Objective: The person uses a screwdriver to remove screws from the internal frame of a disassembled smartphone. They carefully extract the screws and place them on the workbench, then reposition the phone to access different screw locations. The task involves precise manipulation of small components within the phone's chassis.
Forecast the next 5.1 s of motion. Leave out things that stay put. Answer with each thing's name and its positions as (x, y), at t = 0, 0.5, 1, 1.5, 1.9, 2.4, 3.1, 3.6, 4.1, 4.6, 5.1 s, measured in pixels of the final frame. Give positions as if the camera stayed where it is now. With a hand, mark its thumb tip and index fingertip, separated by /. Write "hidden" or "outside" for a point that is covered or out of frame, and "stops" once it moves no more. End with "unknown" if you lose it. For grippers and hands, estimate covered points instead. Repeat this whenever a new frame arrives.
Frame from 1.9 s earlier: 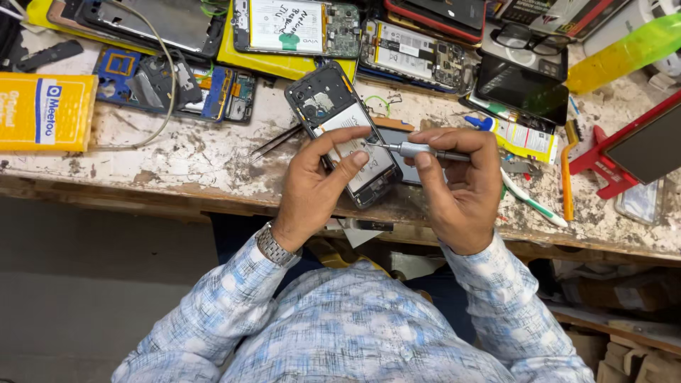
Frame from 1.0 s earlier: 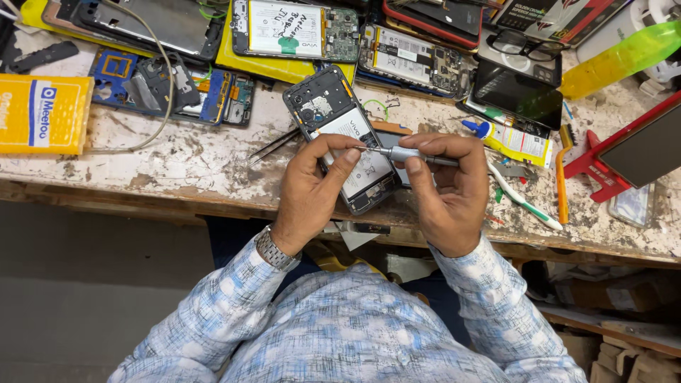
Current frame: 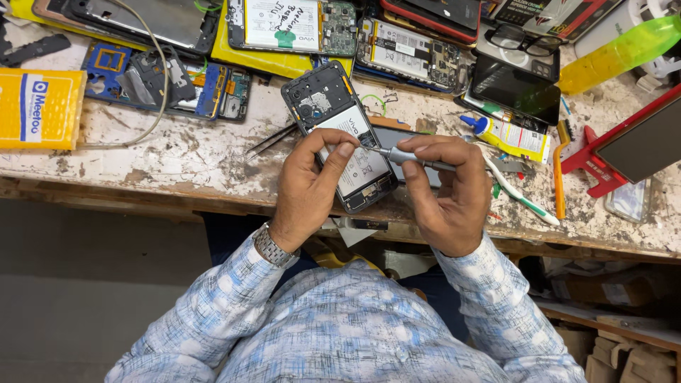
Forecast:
opened black Vivo smartphone: (339, 128) (324, 120) (325, 122) (326, 122) (331, 124) (328, 112) (336, 100) (341, 109) (349, 110) stops
silver precision screwdriver: (408, 157) (433, 169) (431, 165) (425, 167) (418, 161) (428, 134) (430, 132) (429, 135) stops
left hand: (349, 147)/(355, 145) (339, 143)/(345, 138) (342, 145)/(346, 140) (344, 148)/(348, 142) (348, 149)/(352, 145) (338, 135)/(343, 132) (346, 121)/(353, 117) (347, 129)/(353, 123) (352, 130)/(355, 129) (359, 132)/(364, 129) (364, 135)/(371, 130)
right hand: (408, 164)/(426, 153) (436, 175)/(452, 166) (433, 169)/(446, 163) (425, 172)/(435, 165) (413, 173)/(421, 154) (423, 146)/(438, 132) (433, 138)/(432, 113) (440, 157)/(440, 131) (433, 158)/(442, 137) (422, 153)/(425, 127) (425, 144)/(442, 138)

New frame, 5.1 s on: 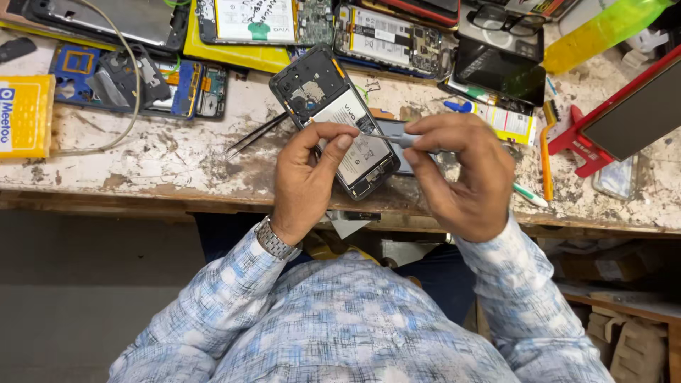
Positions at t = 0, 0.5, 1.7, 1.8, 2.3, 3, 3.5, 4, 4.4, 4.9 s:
opened black Vivo smartphone: (334, 118) (333, 120) (323, 118) (324, 117) (325, 118) (327, 120) (334, 125) (355, 150) (362, 153) (365, 158)
silver precision screwdriver: (410, 140) (395, 144) (411, 189) (415, 180) (386, 144) (386, 145) (418, 142) (446, 132) (444, 117) (411, 110)
left hand: (347, 140)/(354, 134) (349, 141)/(355, 135) (335, 135)/(346, 131) (338, 135)/(346, 131) (340, 138)/(349, 134) (343, 140)/(351, 137) (340, 139)/(332, 95) (349, 158)/(299, 85) (356, 163)/(312, 87) (358, 169)/(321, 91)
right hand: (410, 148)/(427, 143) (394, 151)/(446, 109) (407, 191)/(422, 188) (412, 187)/(430, 176) (387, 151)/(402, 145) (387, 152)/(401, 144) (416, 150)/(434, 145) (443, 139)/(464, 135) (438, 126)/(459, 120) (412, 118)/(427, 113)

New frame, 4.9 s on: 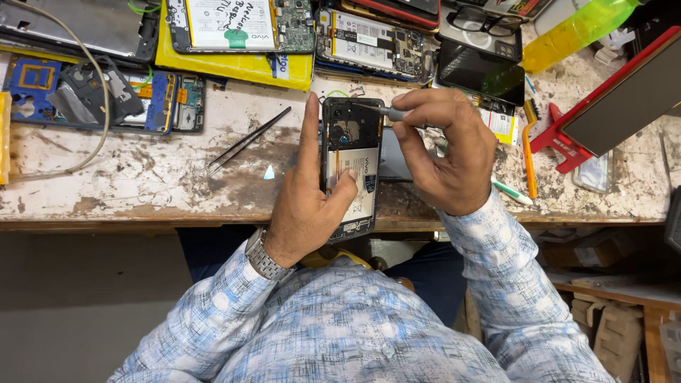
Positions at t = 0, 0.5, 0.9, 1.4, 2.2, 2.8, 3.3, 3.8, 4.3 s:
silver precision screwdriver: (398, 114) (385, 113) (376, 112) (378, 109) (379, 106) (381, 106) (389, 110) (389, 108) (387, 104)
right hand: (399, 122)/(415, 117) (397, 127)/(398, 123) (395, 126)/(394, 123) (389, 120)/(393, 112) (392, 120)/(395, 112) (390, 118)/(395, 106) (388, 128)/(392, 98) (388, 127)/(398, 91) (390, 121)/(403, 96)

